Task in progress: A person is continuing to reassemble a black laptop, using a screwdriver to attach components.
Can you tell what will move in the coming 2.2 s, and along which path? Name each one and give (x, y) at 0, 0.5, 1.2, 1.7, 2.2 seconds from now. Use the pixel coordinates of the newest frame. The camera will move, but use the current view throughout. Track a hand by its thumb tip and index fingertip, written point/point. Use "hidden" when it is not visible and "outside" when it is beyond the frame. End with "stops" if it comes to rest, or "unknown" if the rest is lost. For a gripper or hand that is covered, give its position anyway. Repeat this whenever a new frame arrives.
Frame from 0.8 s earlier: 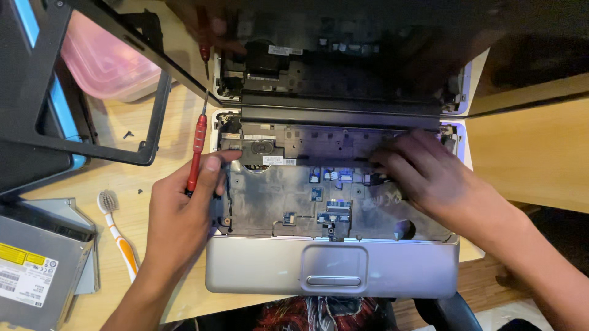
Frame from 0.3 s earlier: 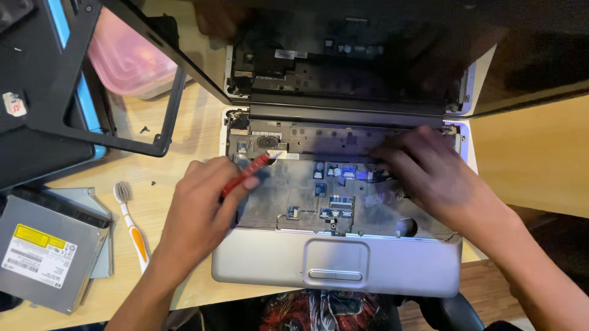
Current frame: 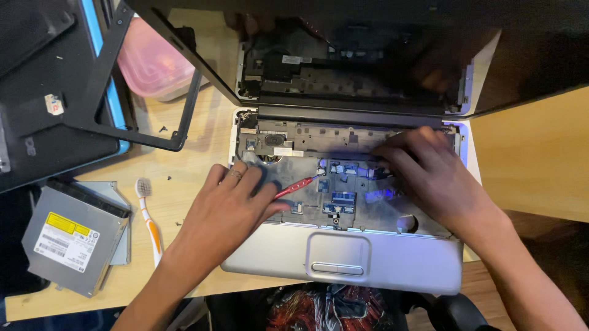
red precision screwdriver: (291, 189) (294, 212) (301, 211) stops
left hand: (290, 211)/(261, 203) (285, 223)/(270, 212) (302, 170)/(313, 165) (296, 169)/(317, 170) (310, 167)/(310, 169)
right hand: (389, 176)/(383, 156) (388, 181)/(383, 154) (399, 179)/(384, 155) stops

